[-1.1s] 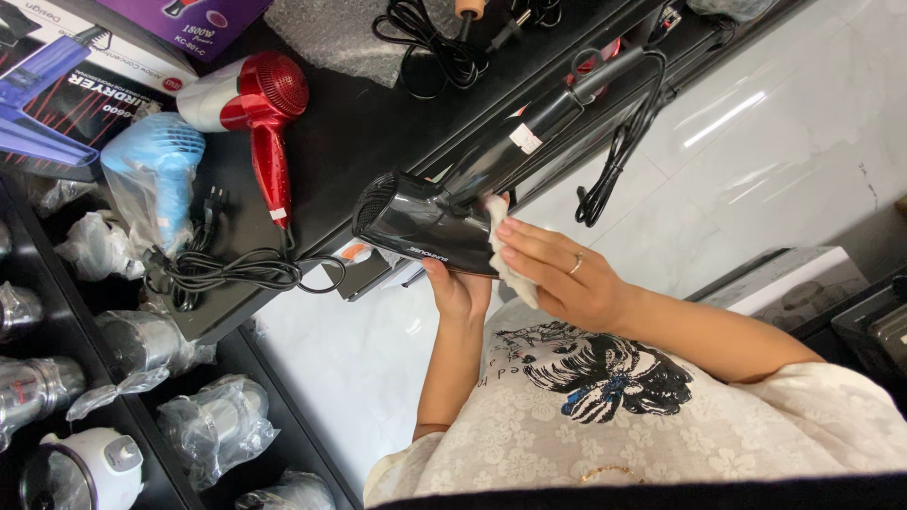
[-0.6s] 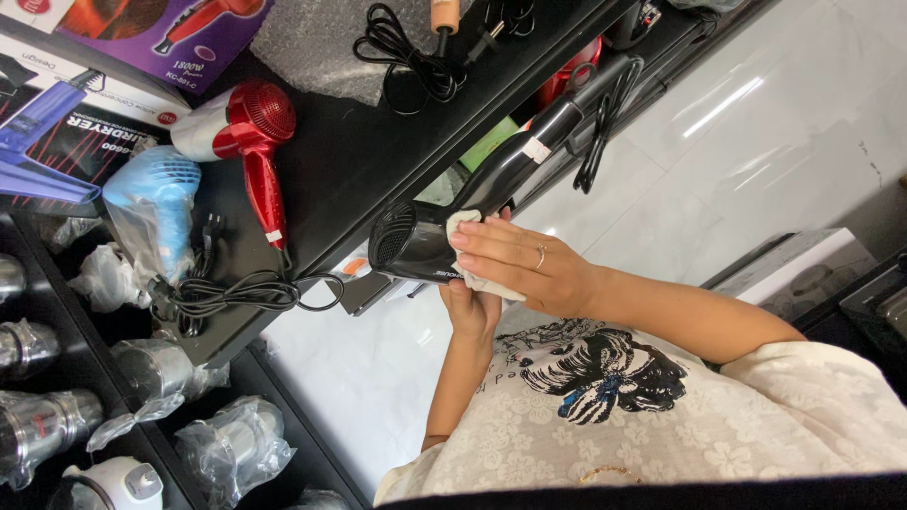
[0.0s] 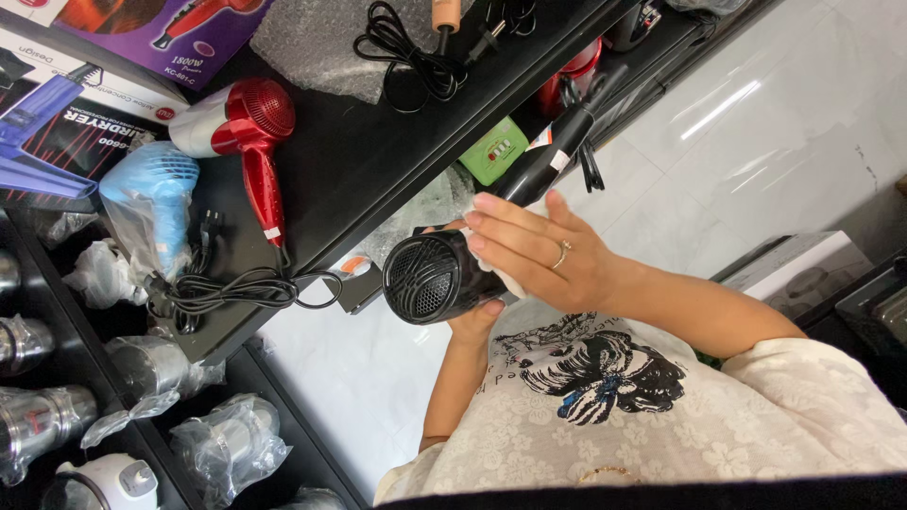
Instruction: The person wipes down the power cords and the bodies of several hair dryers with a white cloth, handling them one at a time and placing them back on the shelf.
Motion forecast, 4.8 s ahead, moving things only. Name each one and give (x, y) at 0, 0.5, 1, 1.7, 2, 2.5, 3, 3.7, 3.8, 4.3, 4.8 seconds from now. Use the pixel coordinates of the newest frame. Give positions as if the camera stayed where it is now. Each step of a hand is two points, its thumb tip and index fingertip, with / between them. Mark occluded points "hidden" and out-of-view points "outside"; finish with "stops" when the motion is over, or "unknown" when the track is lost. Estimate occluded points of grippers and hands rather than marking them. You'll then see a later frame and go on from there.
black hair dryer: (465, 255) (511, 272) (549, 264) (566, 221) (554, 224) (527, 222) (539, 223) (542, 243) (546, 237) (565, 254) (557, 239)
white cloth: (493, 249) (558, 190) (609, 234) (633, 215) (670, 211) (555, 248) (565, 250) (461, 205) (496, 215) (491, 230) (493, 227)
left hand: (498, 306)/(434, 226) (537, 306)/(452, 271) (559, 295)/(559, 292) (504, 264)/(508, 192) (524, 244)/(497, 178) (510, 249)/(467, 182) (520, 258)/(485, 187) (535, 282)/(504, 218) (534, 279)/(498, 219) (560, 296)/(534, 234) (523, 260)/(513, 208)
right hand: (505, 240)/(477, 228) (550, 197)/(549, 182) (576, 251)/(561, 199) (590, 209)/(568, 196) (619, 194)/(672, 150) (560, 251)/(564, 229) (582, 262)/(565, 247) (481, 245)/(453, 207) (518, 250)/(480, 209) (514, 255)/(479, 213) (498, 282)/(492, 240)

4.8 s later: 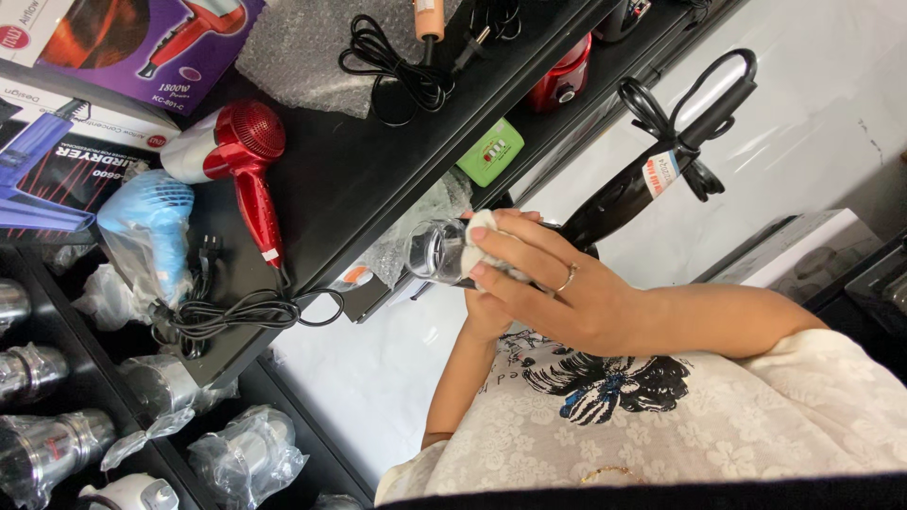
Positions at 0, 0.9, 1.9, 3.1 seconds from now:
black hair dryer: (553, 244) (545, 238) (546, 234) (533, 252)
white cloth: (483, 244) (516, 232) hidden (556, 175)
left hand: (519, 267)/(507, 214) (534, 280)/(477, 204) (531, 265)/(517, 219) (557, 286)/(499, 222)
right hand: (492, 298)/(482, 259) (534, 255)/(522, 232) (502, 302)/(482, 283) (531, 189)/(542, 153)

